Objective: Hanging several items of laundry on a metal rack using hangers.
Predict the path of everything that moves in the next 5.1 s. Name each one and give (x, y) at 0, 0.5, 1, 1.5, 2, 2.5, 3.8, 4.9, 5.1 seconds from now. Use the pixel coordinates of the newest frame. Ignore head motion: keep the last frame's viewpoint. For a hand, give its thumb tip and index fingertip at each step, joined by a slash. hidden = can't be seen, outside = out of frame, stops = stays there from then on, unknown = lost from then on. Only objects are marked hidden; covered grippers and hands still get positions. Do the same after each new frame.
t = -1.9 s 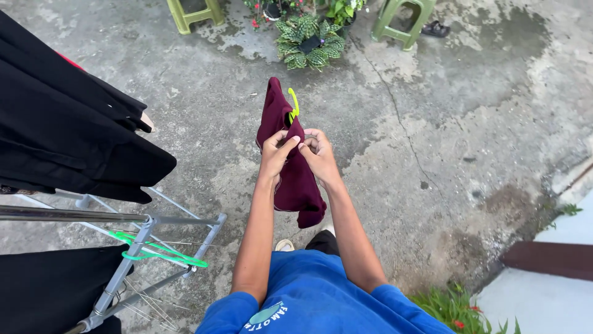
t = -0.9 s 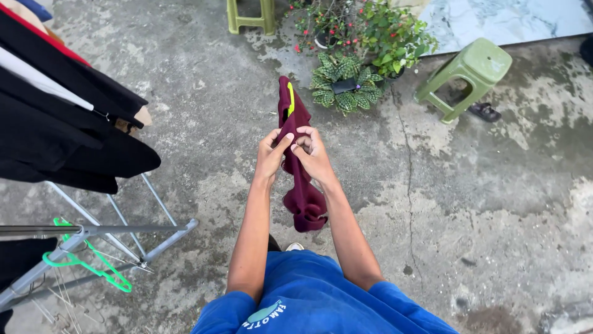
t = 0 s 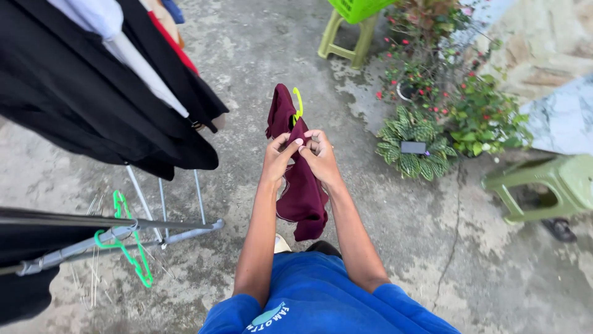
maroon shirt on a lime-green hanger: (298, 176) (280, 174) (275, 175) (223, 179) (194, 161) (150, 130) (37, 101) (163, 133) (163, 133)
left hand: (300, 141)/(300, 141) (268, 135)/(269, 135) (267, 149)/(261, 147) (206, 149)/(194, 146) (167, 118)/(128, 124) (140, 70)/(88, 61) outside (160, 144)/(129, 151) (176, 199)/(152, 205)
right hand: (300, 147)/(304, 135) (272, 141)/(267, 129) (290, 156)/(267, 143) (258, 161)/(225, 150) (208, 128)/(166, 96) (148, 72)/(89, 33) outside (178, 87)/(175, 93) (182, 142)/(177, 148)

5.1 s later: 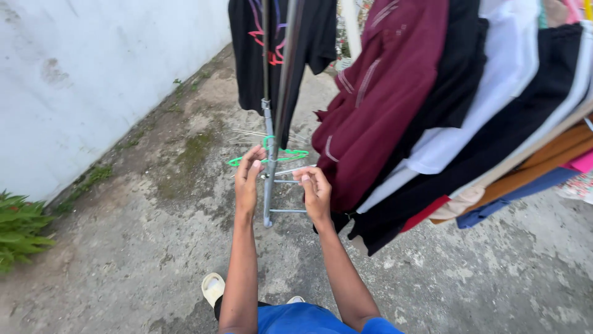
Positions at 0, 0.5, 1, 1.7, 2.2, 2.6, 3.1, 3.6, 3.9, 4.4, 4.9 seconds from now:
black printed T-shirt on a pink hanger: (276, 46) (276, 46) (276, 46) (276, 46) (276, 46) (276, 46) (276, 46) (276, 46) (276, 46) (270, 41) (272, 10)
left hand: (257, 161)/(259, 146) (123, 147)/(128, 135) (64, 114)/(71, 106) (75, 14)/(81, 12) outside outside outside outside outside outside outside
right hand: (305, 174)/(301, 171) (197, 146)/(197, 137) (145, 106)/(145, 100) (147, 17)/(147, 12) outside outside outside outside outside outside outside

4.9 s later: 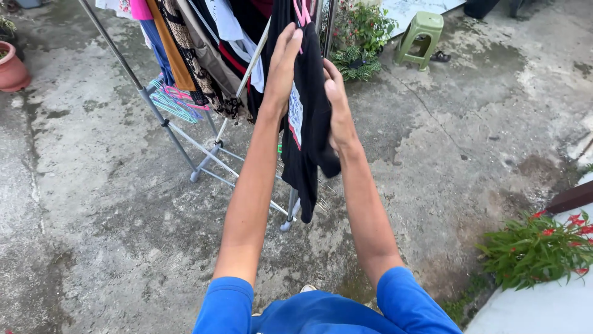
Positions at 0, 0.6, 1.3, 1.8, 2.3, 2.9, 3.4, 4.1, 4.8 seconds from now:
black printed T-shirt on a pink hanger: (308, 116) (290, 120) (272, 188) (318, 196) (420, 224) (488, 219) (472, 147) (470, 100) (472, 71)
left hand: (297, 37)/(297, 22) (290, 17)/outside (267, 154)/(267, 138) (343, 209)/(349, 191) (469, 224)/(475, 211) (494, 190)/(498, 185) (500, 118)/(503, 114) (494, 71)/(495, 67) (483, 46)/(480, 46)
right hand: (328, 84)/(322, 60) (289, 79)/(282, 46) (259, 205)/(261, 176) (349, 230)/(348, 218) (469, 239)/(463, 230) (495, 202)/(509, 188) (503, 121)/(505, 114) (496, 72)/(491, 69) (490, 45)/(487, 42)

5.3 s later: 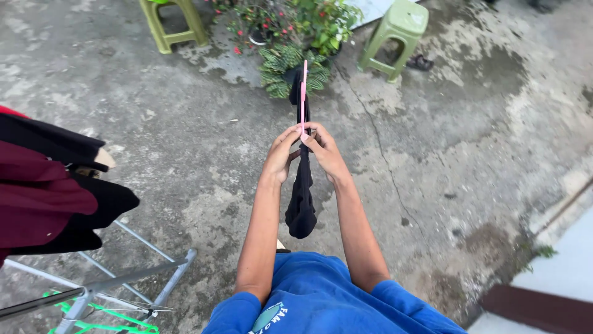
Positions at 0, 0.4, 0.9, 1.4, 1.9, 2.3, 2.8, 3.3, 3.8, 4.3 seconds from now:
black printed T-shirt on a pink hanger: (302, 162) (259, 117) (220, 89) (203, 124) (183, 185) (149, 184) (95, 121) outside outside outside
left hand: (297, 131)/(305, 127) (251, 95)/(254, 89) (195, 61)/(195, 55) (173, 119)/(171, 120) (145, 174)/(139, 178) (118, 157)/(105, 168) (45, 68)/(5, 103) outside unknown
right hand: (302, 136)/(300, 128) (256, 98)/(252, 91) (206, 59)/(196, 52) (184, 113)/(166, 112) (150, 170)/(133, 176) (133, 156)/(103, 159) (113, 86)/(52, 87) outside unknown

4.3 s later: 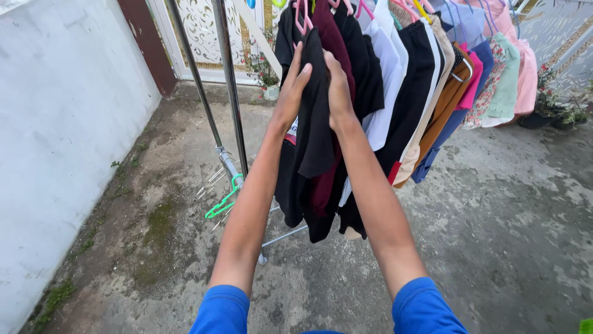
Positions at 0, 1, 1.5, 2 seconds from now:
black printed T-shirt on a pink hanger: (308, 125) (301, 160) stops
left hand: (309, 66)/(300, 41) (257, 237)/(258, 219) (262, 236)/(264, 218) (264, 233)/(266, 216)
right hand: (325, 56)/(311, 46) (359, 239)/(359, 225) stops

